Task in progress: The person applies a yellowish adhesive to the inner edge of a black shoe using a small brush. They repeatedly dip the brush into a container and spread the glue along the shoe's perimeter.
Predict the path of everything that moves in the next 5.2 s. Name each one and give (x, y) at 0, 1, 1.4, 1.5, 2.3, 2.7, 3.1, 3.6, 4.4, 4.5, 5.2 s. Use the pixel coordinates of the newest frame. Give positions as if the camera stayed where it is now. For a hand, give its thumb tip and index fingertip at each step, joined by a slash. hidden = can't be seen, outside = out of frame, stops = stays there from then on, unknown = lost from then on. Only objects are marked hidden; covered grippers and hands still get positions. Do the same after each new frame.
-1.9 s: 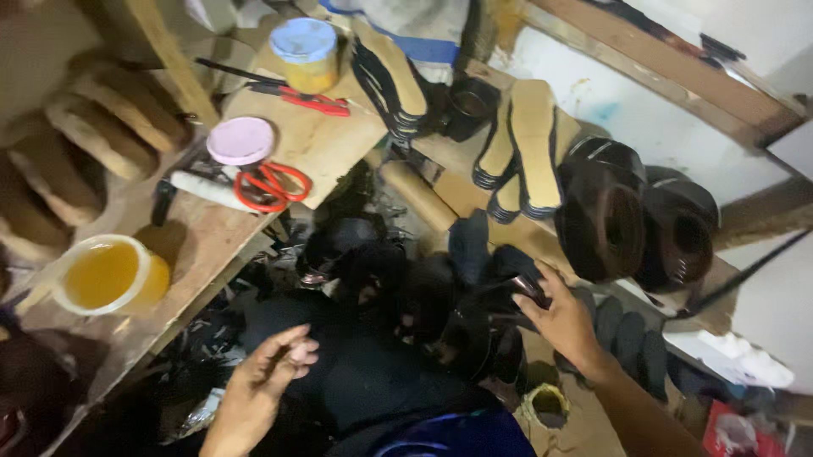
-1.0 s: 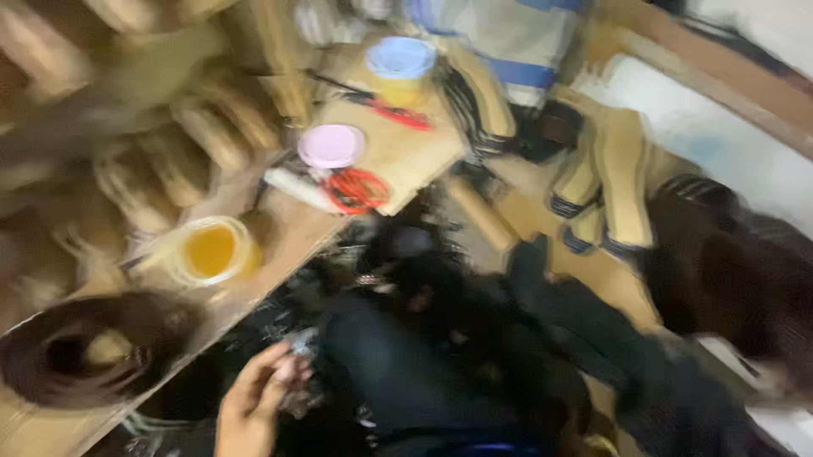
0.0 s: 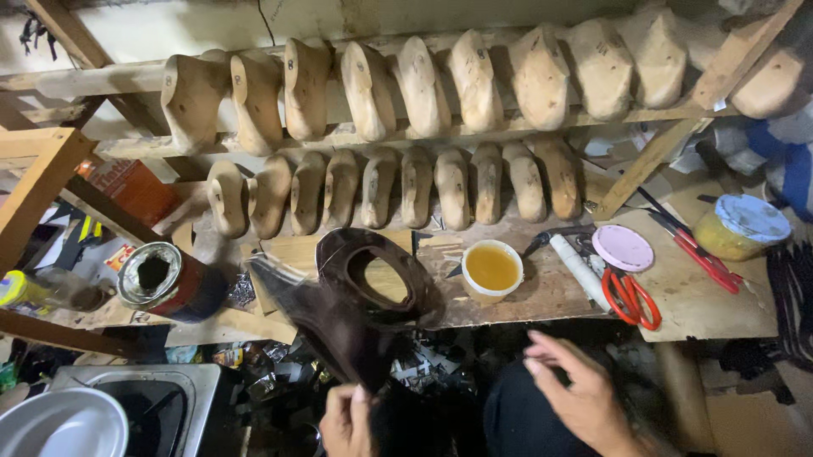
dark brown leather shoe upper: (333, 325) (379, 416) (402, 408) (407, 389) (442, 400) (424, 393) (393, 392) (430, 392) (434, 392) (425, 392) (435, 391)
left hand: (358, 386)/(365, 390) (362, 384)/(372, 369) (420, 374)/(418, 370) (434, 366)/(439, 371) (444, 366)/(444, 348) (427, 345)/(434, 336) (392, 340)/(397, 320) (415, 338)/(424, 328) (456, 367)/(453, 398) (443, 360)/(444, 373) (453, 368)/(472, 366)
right hand: (532, 366)/(533, 332) (491, 297)/(500, 268) (495, 351)/(494, 340) (489, 390)/(477, 366) (499, 390)/(479, 388) (475, 344)/(472, 305) (498, 298)/(510, 285) (477, 360)/(456, 348) (482, 345)/(475, 311) (486, 310)/(490, 279) (492, 369)/(461, 350)

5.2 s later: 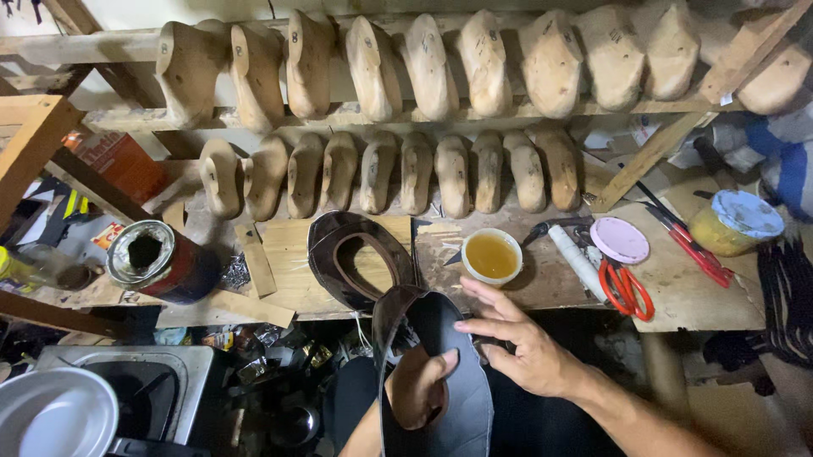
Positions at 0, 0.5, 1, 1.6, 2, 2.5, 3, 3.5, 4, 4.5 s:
dark brown leather shoe upper: (434, 374) (414, 369) (402, 369) (412, 374) (382, 374) (374, 395) (370, 392) (373, 399) (389, 395) (408, 386)
left hand: (449, 354)/(468, 352) (417, 328)/(432, 320) (438, 368)/(450, 372) (452, 378)/(467, 378) (428, 354)/(432, 381) (434, 380)/(450, 375) (426, 351)/(425, 391) (432, 368)/(448, 385) (418, 367)/(415, 405) (440, 395)/(421, 397)
right hand: (488, 355)/(458, 336) (488, 384)/(474, 369) (487, 289)/(495, 253) (493, 368)/(466, 357) (495, 380)/(476, 377) (486, 367)/(467, 360) (492, 372)/(473, 363) (501, 385)/(482, 378) (491, 307)/(477, 291) (488, 293)/(497, 255)

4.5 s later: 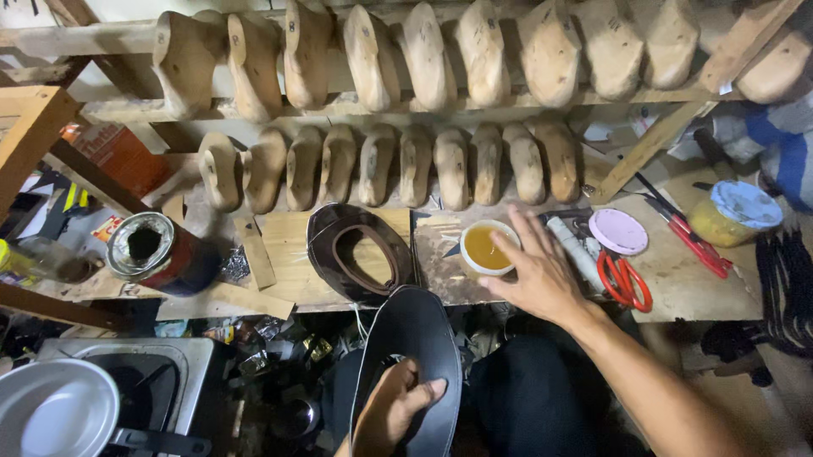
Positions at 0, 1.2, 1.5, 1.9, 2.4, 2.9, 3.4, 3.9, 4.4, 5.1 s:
dark brown leather shoe upper: (408, 377) (414, 369) (432, 373) (415, 360) (427, 358) (425, 364) (390, 358) (509, 391) (612, 388) hidden
left hand: (439, 386)/(420, 388) (441, 362)/(443, 366) (453, 368)/(461, 369) (441, 355)/(452, 348) (440, 339)/(444, 335) (453, 365)/(465, 358) (417, 342)/(428, 336) (490, 419)/(501, 395) (460, 411)/(467, 396) (395, 375)/(383, 348)
right hand: (487, 285)/(497, 248) (482, 391)/(470, 351) (487, 370)/(475, 342) (484, 406)/(465, 391) (493, 443)/(487, 433) (483, 395)/(478, 387) (486, 435)/(475, 410) outside/(613, 408) (660, 376)/(682, 385) (599, 306)/(619, 313)

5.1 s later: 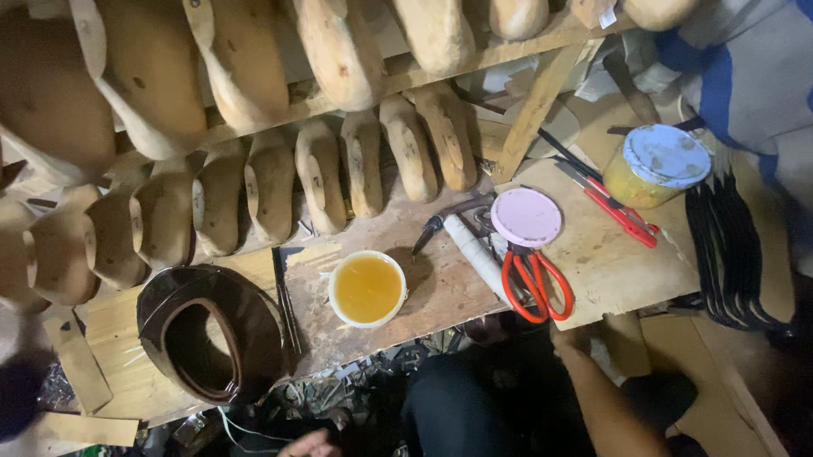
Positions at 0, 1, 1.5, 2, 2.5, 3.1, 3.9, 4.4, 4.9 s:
dark brown leather shoe upper: (210, 334) (223, 339) (207, 341) outside outside (337, 455) outside outside outside
left hand: (336, 422)/(321, 391) (291, 417)/(277, 398) (266, 434)/(244, 435) outside/(219, 454) (271, 451)/(270, 423) (332, 419)/(344, 411) (326, 435)/(320, 403) (291, 405)/(298, 385) (332, 407)/(341, 396)
right hand: (541, 282)/(565, 280) (470, 357)/(463, 326) (401, 336)/(395, 309) (382, 316)/(390, 273) (404, 305)/(419, 289) (382, 444)/(340, 455) (373, 452)/outside (390, 326)/(391, 279) (377, 432)/(342, 427)

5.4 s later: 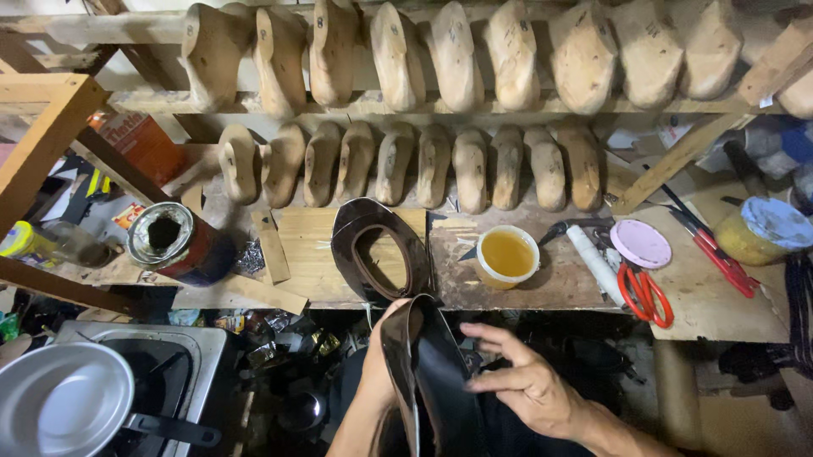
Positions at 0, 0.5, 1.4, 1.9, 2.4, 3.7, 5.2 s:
dark brown leather shoe upper: (429, 377) (410, 383) (425, 371) (387, 371) (401, 369) (371, 383) (439, 375)
left hand: (412, 313)/(419, 303) (434, 343)/(446, 357) (439, 358)/(442, 365) (416, 362)/(429, 363) (435, 353)/(453, 364) (427, 356)/(438, 380) (463, 390)/(447, 394)
right hand: (486, 394)/(465, 387) (481, 356)/(466, 341) (480, 353)/(474, 310) (502, 291)/(517, 289) (489, 392)/(472, 393) (503, 350)/(496, 337) (488, 340)/(487, 295)

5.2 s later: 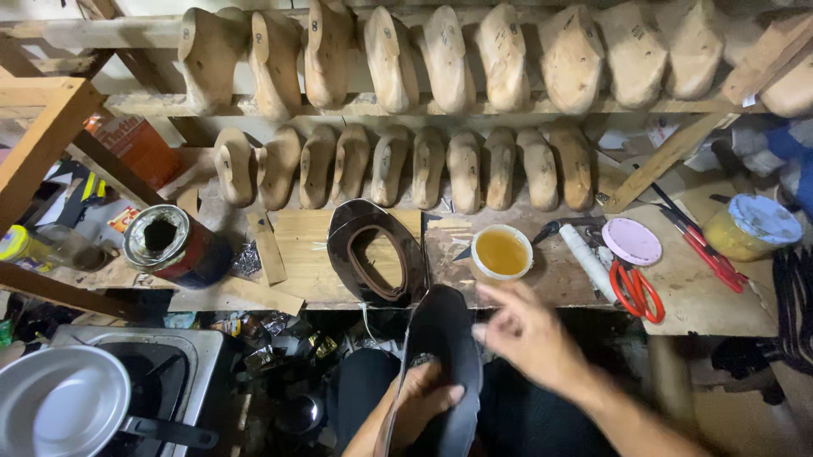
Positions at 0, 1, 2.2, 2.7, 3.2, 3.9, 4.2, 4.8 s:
dark brown leather shoe upper: (436, 374) (415, 372) (424, 351) (447, 362) (448, 361) (478, 378) (644, 443) (585, 399)
left hand: (460, 389)/(444, 393) (442, 358)/(442, 377) (441, 353)/(455, 354) (456, 371)/(454, 382) (457, 364)/(469, 356) (490, 403)/(496, 399) (452, 375)/(459, 367) (380, 379)/(387, 367)
right hand: (484, 339)/(482, 293) (488, 375)/(466, 371) (485, 392)/(469, 383) (505, 362)/(485, 359) (509, 379)/(489, 365) outside/(576, 413) outside (626, 374)/(624, 393)

